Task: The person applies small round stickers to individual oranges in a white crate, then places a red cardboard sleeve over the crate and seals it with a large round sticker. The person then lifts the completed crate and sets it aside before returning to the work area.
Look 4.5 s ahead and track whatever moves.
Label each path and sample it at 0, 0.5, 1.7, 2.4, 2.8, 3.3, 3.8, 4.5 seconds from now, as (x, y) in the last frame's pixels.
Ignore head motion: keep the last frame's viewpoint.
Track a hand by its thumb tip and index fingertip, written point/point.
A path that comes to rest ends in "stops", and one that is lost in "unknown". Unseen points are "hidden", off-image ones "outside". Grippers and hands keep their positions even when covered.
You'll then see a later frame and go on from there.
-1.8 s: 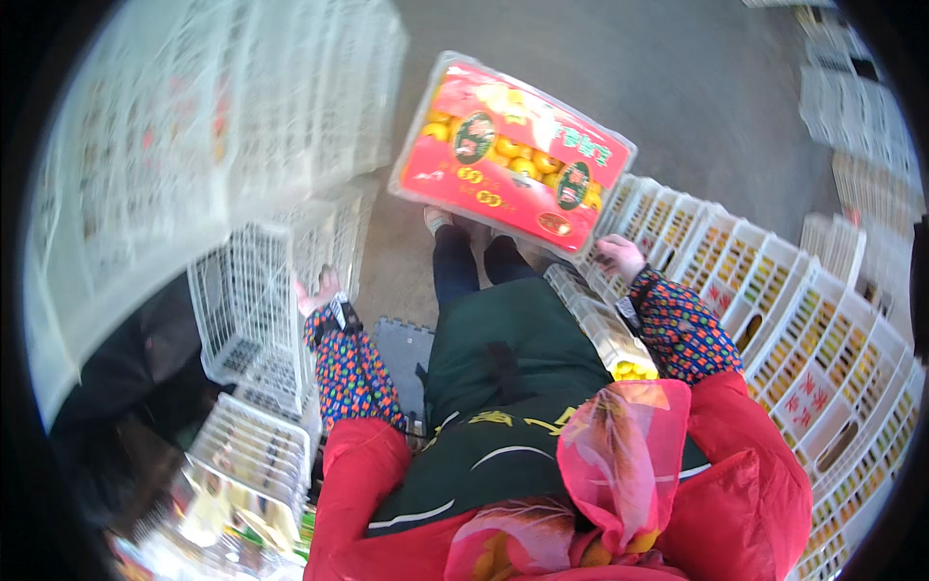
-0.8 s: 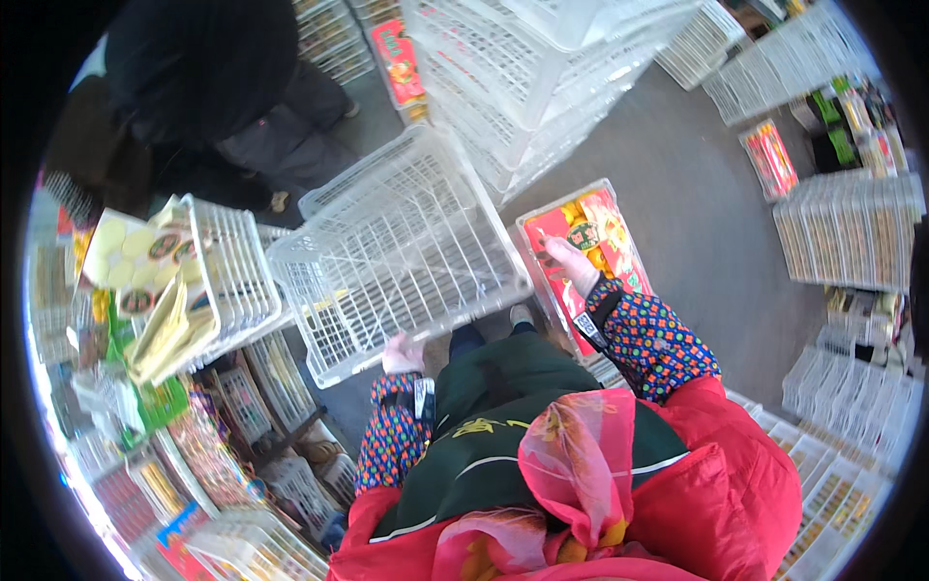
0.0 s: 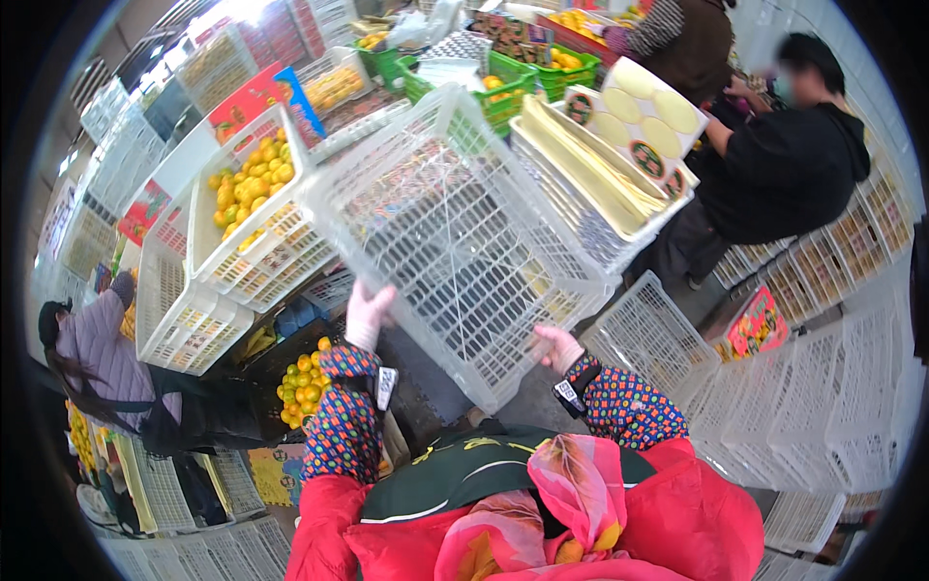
empty translucent white plastic crate: (453, 247) (387, 131) (359, 88) stops
white plastic roll: hidden hidden (503, 90) (382, 70) (365, 91) stops
sheet of small round stickers: (447, 71) (447, 71) (447, 71) (447, 71) (475, 60) outside (485, 8) (485, 8)
red printed cardboard sleeve: (211, 142) (211, 142) (211, 142) (211, 142) (211, 142) (211, 142) (211, 142) (147, 109)
left hand: (389, 289)/(370, 267) (262, 174)/(254, 190) (229, 204)/(229, 223) (226, 212)/(226, 225) (228, 228)/(225, 240) (226, 219)/(225, 225) (236, 204)/(230, 212) (239, 201)/(230, 208)
right hand: (538, 329)/(534, 335) (437, 200)/(439, 201) (498, 90)/(518, 91) (406, 58)/(408, 58) (493, 51)/(502, 46) outside (308, 5)/outside (242, 8)/outside

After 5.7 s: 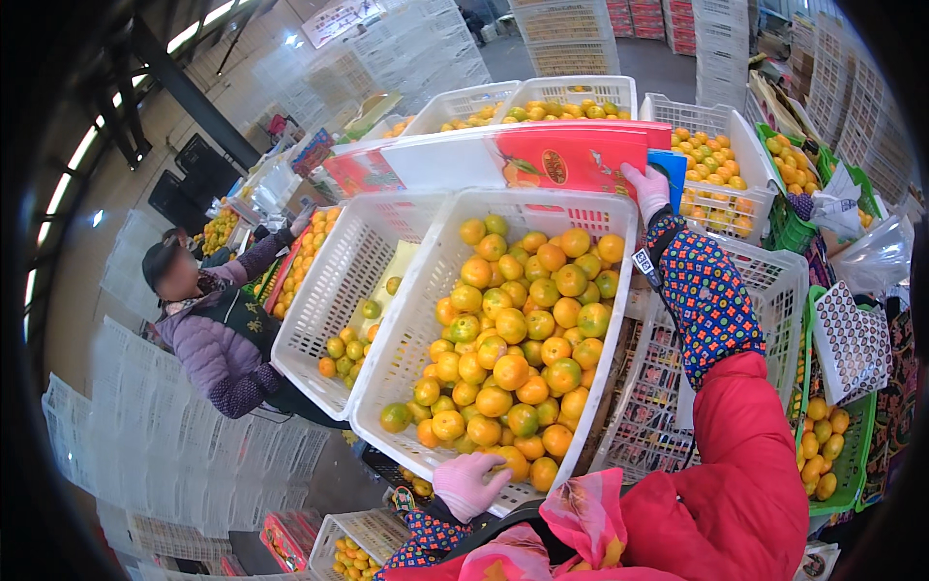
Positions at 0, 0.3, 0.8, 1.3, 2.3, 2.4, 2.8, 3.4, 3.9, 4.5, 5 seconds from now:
red printed cardboard sleeve: (493, 160) (475, 160) (279, 312) outside (725, 521) (701, 532) (667, 496) (698, 391) (647, 534) (679, 578) (582, 491)
left hand: (510, 474)/(500, 464) (514, 473)/(504, 463) (515, 471)/(506, 462) (462, 395)/(455, 355) (662, 396)/(688, 343) (660, 403)/(684, 351) (633, 438)/(617, 421) (574, 405)/(595, 379) (235, 171)/(285, 81) (231, 348)/(311, 243) (246, 146)/(313, 98)
right hand: (625, 163)/(623, 158) (618, 139)/(618, 138) (503, 125)/(493, 108) unknown

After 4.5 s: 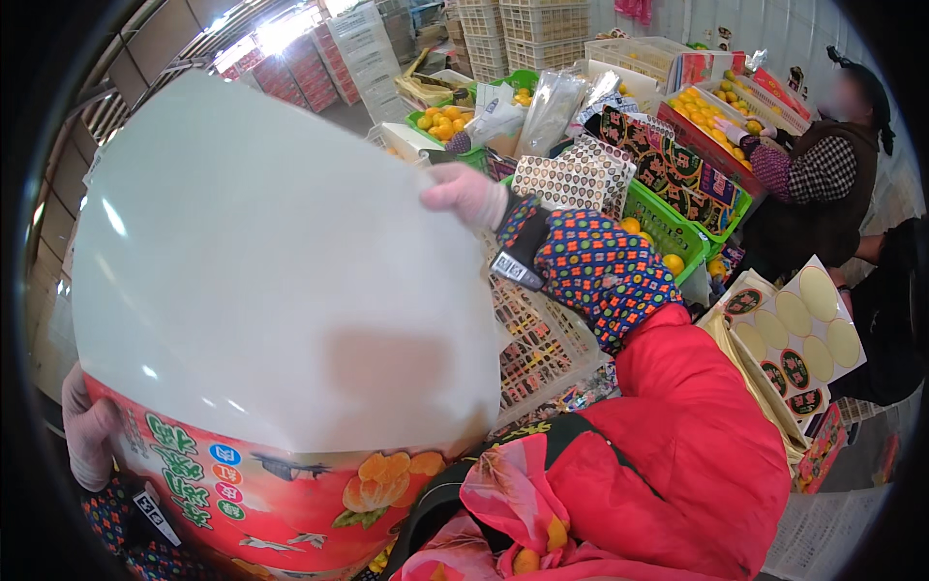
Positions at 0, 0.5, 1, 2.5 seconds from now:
red printed cardboard sleeve: (283, 363) (264, 395) (235, 355) (363, 390)
left hand: (107, 411)/(123, 364) (87, 309)/(99, 289) (160, 204)/(156, 213) (319, 416)/(328, 401)
right hand: (424, 196)/(405, 192) (293, 381)/(247, 264) (200, 333)/(197, 182) (424, 339)/(413, 337)

